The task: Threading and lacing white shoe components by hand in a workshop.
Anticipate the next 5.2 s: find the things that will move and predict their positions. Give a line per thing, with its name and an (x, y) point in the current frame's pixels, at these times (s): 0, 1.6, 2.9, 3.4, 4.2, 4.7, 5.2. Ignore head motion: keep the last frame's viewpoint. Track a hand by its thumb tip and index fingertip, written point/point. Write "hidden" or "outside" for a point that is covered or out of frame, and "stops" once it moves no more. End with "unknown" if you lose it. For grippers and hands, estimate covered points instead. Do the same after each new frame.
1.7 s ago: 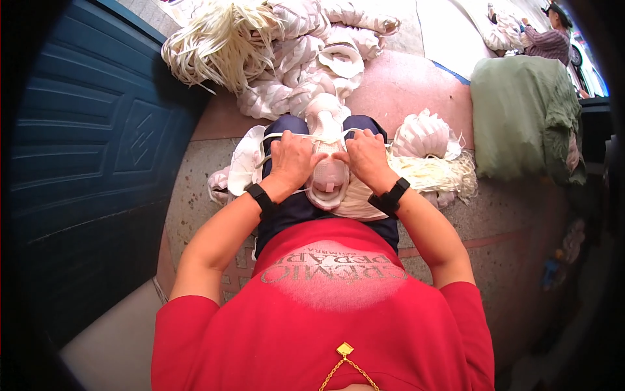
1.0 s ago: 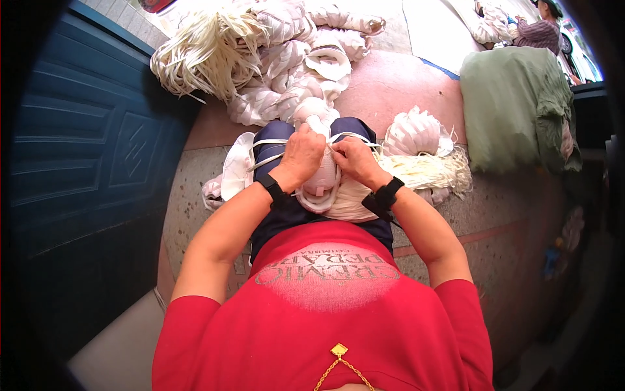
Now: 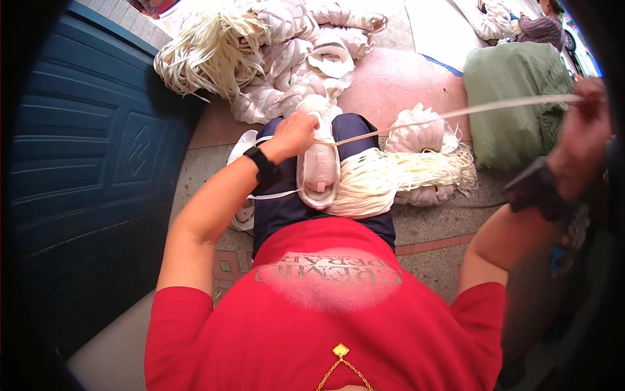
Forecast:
white flat shoelace: (366, 135) (353, 108) (319, 145) stops
left hand: (313, 134)/(316, 129) (304, 124)/(309, 129) (292, 154)/(293, 156) (303, 153)/(298, 155) (303, 161)/(304, 159) (320, 124)/(323, 124) (304, 159)/(301, 159)

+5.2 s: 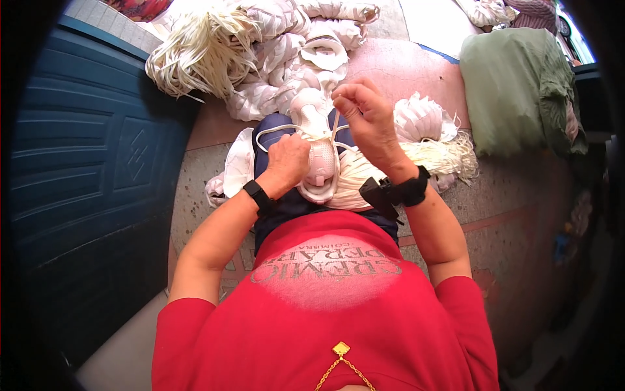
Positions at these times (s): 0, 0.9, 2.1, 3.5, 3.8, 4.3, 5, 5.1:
white flat shoelace: (320, 137) (319, 136) (319, 134) (316, 137) (320, 136) (321, 137) (300, 144) (300, 145)
left hand: (304, 153)/(301, 153) (319, 150)/(318, 134) (320, 160)/(319, 156) (307, 151)/(313, 133) (307, 153)/(323, 129) (303, 149)/(316, 127) (144, 139)/(146, 136) (123, 143)/(125, 139)
right hand: (334, 105)/(337, 110) (338, 152)/(331, 138) (334, 138)/(335, 136) (325, 147)/(322, 139) (327, 146)/(323, 140) (335, 138)/(330, 133) (349, 129)/(347, 126) (341, 139)/(338, 136)

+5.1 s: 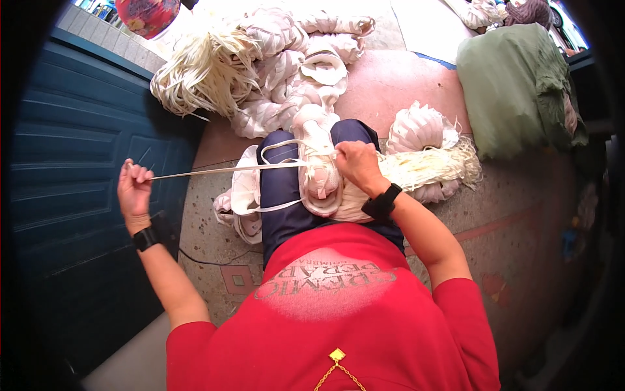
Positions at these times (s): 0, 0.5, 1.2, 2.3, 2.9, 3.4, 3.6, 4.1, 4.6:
white flat shoelace: (303, 160) (303, 160) (320, 154) (316, 155) (322, 151) (303, 158) (300, 160) (304, 161) (316, 159)
left hand: (130, 162)/(133, 158) (222, 131)/(220, 126) (303, 155)/(303, 148) (296, 153)/(294, 149) (322, 157)/(326, 154) (228, 103)/(237, 113) (130, 91)/(132, 110) (277, 133)/(279, 133) (294, 133)/(286, 144)
right hand: (342, 152)/(339, 149) (334, 184)/(326, 177) (338, 154)/(338, 153) (338, 155)/(334, 146) (333, 150)/(326, 148) (333, 160)/(327, 151) (334, 160)/(327, 153) (328, 172)/(334, 167) (419, 161)/(407, 157)

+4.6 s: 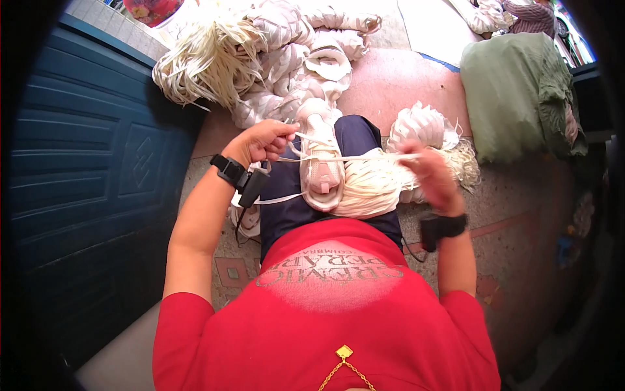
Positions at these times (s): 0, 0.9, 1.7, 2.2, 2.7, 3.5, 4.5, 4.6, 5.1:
white flat shoelace: (320, 153) (334, 155) (330, 159) (325, 154) (323, 158) (320, 157) (330, 156) (337, 154) (337, 146)
left hand: (299, 126)/(290, 137) (327, 155)/(318, 154) (305, 147)/(301, 154) (155, 102)/(159, 100) (223, 120)/(227, 119) (301, 167)/(298, 169) (325, 162)/(322, 156) (333, 160)/(331, 155) (339, 143)/(337, 140)
right hand: (423, 160)/(412, 156) (485, 159)/(479, 152) (502, 165)/(499, 154) (511, 145)/(510, 135) (418, 146)/(410, 144) (345, 165)/(345, 163) (349, 164)/(351, 165) (348, 165)/(350, 166) (343, 165)/(342, 160)

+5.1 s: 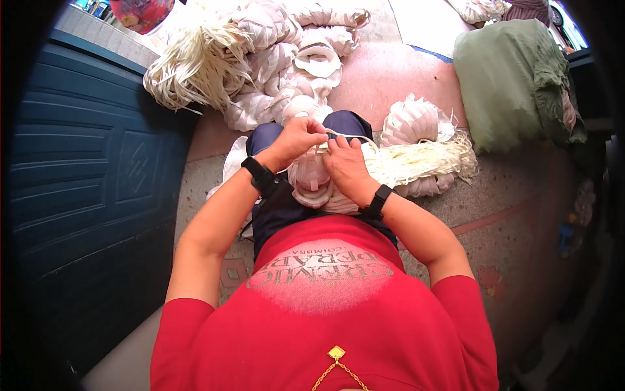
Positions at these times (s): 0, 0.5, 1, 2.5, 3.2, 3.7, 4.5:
white flat shoelace: (324, 143) (341, 151) (320, 156) (303, 153) (308, 151) (312, 155) (309, 156)
left hand: (326, 140)/(324, 137) (337, 148)/(336, 144) (285, 161)/(291, 152) (292, 149)/(290, 148) (232, 93)/(238, 95) (283, 164)/(287, 164) (287, 169)/(285, 172)
right hand: (332, 162)/(331, 157) (443, 69)/(431, 60) (437, 58)/(419, 57) (408, 72)/(380, 75) (427, 46)/(423, 51) (345, 163)/(345, 164) (336, 163)/(341, 162)

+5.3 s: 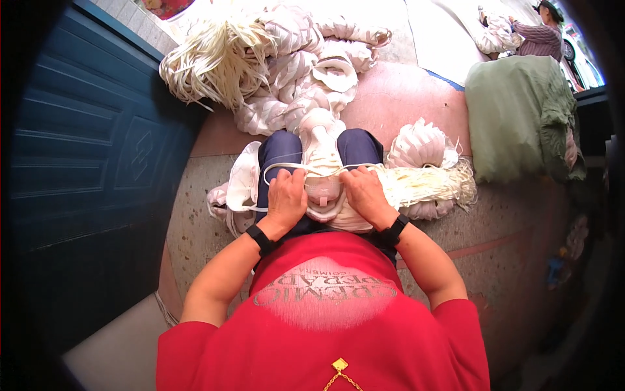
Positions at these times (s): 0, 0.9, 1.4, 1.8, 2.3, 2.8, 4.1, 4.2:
white and pink shoe upper: (243, 176) (243, 176) (249, 175) (223, 163) (222, 154) (279, 168) (319, 177) (320, 177)
left hand: (303, 187)/(304, 181) (315, 125)/(313, 123) (246, 186)/(240, 178) (205, 162)/(201, 166) (236, 122)/(227, 128) (257, 174)/(261, 180) (310, 226)/(317, 213) (310, 223)/(316, 210)
right hand: (349, 185)/(346, 180) (356, 121)/(357, 112) (379, 171)/(373, 164) (384, 167)/(379, 162) (329, 169)/(327, 159) (302, 161)/(299, 162) (350, 194)/(337, 191) (354, 191)/(341, 190)

